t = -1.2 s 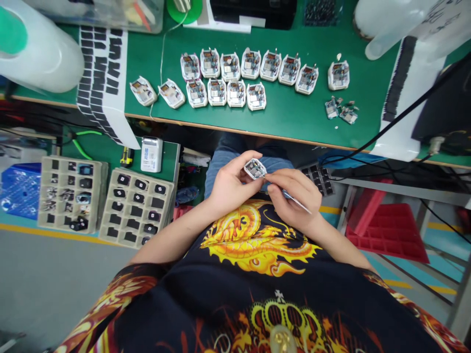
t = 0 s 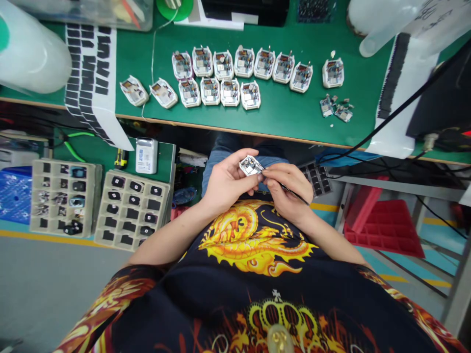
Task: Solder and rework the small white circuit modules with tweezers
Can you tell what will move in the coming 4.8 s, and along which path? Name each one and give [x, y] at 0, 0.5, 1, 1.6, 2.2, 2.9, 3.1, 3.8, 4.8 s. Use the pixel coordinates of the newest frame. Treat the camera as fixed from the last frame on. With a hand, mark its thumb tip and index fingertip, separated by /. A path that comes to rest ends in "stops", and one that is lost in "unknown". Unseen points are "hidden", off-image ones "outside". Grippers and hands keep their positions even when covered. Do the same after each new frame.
metal tweezers: [284, 186] [281, 190] [280, 192] [279, 195] [277, 196] [277, 195] [277, 195] [285, 185] [280, 189]
left hand: [267, 180]/[259, 154] [262, 183]/[260, 156] [261, 186]/[260, 157] [255, 186]/[261, 158] [257, 187]/[261, 157] [258, 186]/[261, 158] [258, 186]/[261, 158] [259, 179]/[258, 155] [256, 177]/[255, 157]
right hand: [267, 182]/[262, 174] [267, 184]/[259, 179] [265, 185]/[256, 179] [263, 189]/[253, 185] [259, 190]/[252, 186] [261, 190]/[251, 186] [260, 192]/[251, 188] [272, 178]/[265, 175] [264, 183]/[262, 173]

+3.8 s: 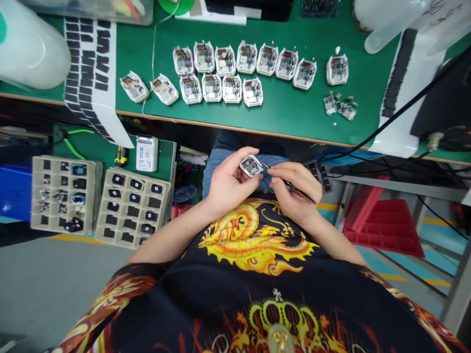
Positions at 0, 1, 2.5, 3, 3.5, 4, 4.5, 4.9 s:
metal tweezers: [288, 183] [281, 188] [258, 180] [271, 179] [254, 180] [258, 179] [265, 183] [277, 181]
white circuit module casing: [251, 166] [250, 165] [245, 160] [244, 163] [242, 160] [242, 155] [243, 156] [245, 158]
small circuit board: [252, 167] [251, 166] [246, 161] [245, 164] [243, 161] [244, 156] [244, 157] [247, 159]
left hand: [261, 177]/[260, 153] [257, 175]/[257, 155] [245, 170]/[250, 149] [252, 174]/[253, 153] [244, 170]/[248, 152] [254, 168]/[246, 145] [253, 170]/[247, 144] [259, 173]/[251, 146]
right hand: [274, 177]/[267, 174] [266, 181]/[264, 172] [251, 173]/[247, 167] [257, 175]/[255, 169] [249, 172]/[246, 168] [252, 171]/[244, 162] [256, 176]/[244, 168] [262, 176]/[253, 168]

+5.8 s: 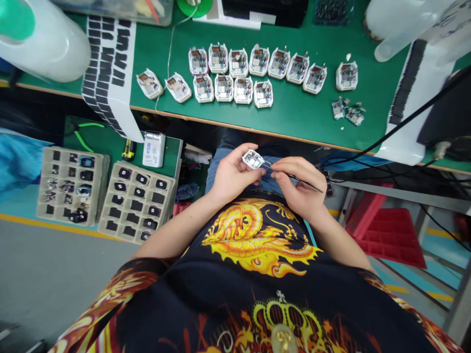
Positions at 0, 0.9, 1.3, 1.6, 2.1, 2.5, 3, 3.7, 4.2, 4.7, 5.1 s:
metal tweezers: [294, 177] [288, 186] [289, 196] [293, 196] [294, 195] [292, 197] [283, 199] [328, 169] [349, 134] stops
white circuit module casing: [253, 159] [256, 164] [257, 166] [260, 167] [262, 169] [265, 170] [264, 170] [263, 173] [177, 115] [137, 49] [143, 49]
small circuit board: [255, 160] [258, 164] [259, 167] [261, 168] [263, 170] [266, 171] [266, 171] [307, 132] [323, 102] stops
left hand: [266, 174]/[258, 148] [260, 173]/[262, 156] [264, 177]/[262, 159] [269, 182]/[263, 161] [269, 182]/[267, 162] [272, 185]/[270, 164] [269, 186]/[270, 166] [271, 186]/[269, 167] [208, 132]/[185, 103] [173, 68]/[138, 43] [239, 103]/[229, 78]
right hand: [276, 173]/[269, 171] [273, 182]/[263, 177] [273, 190]/[265, 185] [277, 190]/[271, 187] [278, 189]/[272, 186] [276, 190]/[268, 185] [269, 193]/[264, 184] [312, 158]/[310, 145] [331, 122]/[327, 115] stops

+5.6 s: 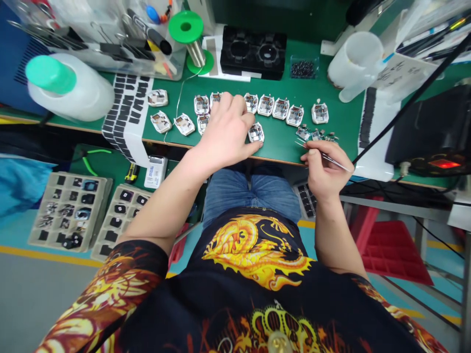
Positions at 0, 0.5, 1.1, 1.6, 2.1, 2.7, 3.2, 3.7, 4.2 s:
metal tweezers: [323, 155] [323, 156] [303, 194] [293, 202] [291, 202] [292, 193] [289, 201] [288, 193] [280, 210]
white circuit module casing: [255, 133] [270, 166] [259, 188] stops
left hand: [259, 145]/[254, 131] [275, 182]/[273, 159] [270, 206]/[262, 180] [270, 203]/[265, 179] [269, 202]/[264, 178] [271, 202]/[266, 179] [269, 202]/[265, 178] [270, 203]/[266, 180] [260, 198]/[263, 178]
right hand: [311, 148]/[307, 144] [311, 149]/[306, 146] [286, 187]/[281, 185] [274, 197]/[268, 196] [274, 196]/[268, 196] [279, 188]/[275, 190] [273, 195]/[269, 193] [276, 189]/[270, 190] [265, 203]/[260, 198]

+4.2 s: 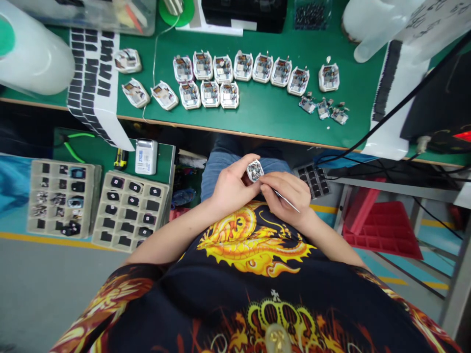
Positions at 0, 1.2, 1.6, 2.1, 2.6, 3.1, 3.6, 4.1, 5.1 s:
left hand: [258, 181]/[261, 160] [257, 179]/[257, 160] [263, 185]/[260, 162] [263, 184]/[261, 160] [263, 183]/[259, 159] [267, 180]/[261, 157] [270, 177]/[262, 156] [265, 179]/[259, 153] [259, 185]/[261, 160]
right hand: [263, 187]/[257, 182] [265, 184]/[259, 179] [266, 184]/[260, 178] [266, 186]/[258, 179] [269, 186]/[261, 182] [269, 185]/[263, 178] [271, 182]/[266, 175] [267, 186]/[263, 178] [262, 187]/[255, 182]

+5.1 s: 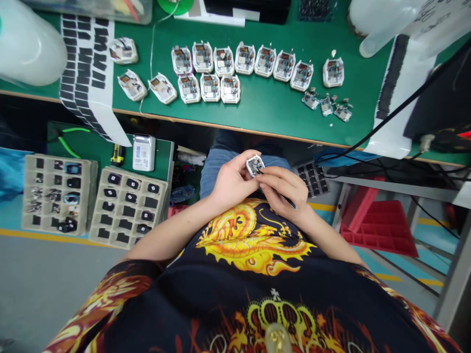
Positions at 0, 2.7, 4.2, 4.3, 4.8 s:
metal tweezers: [278, 192] [348, 240] [285, 186] stops
right hand: [263, 185]/[256, 179] [296, 215]/[288, 205] [269, 179]/[264, 173] stops

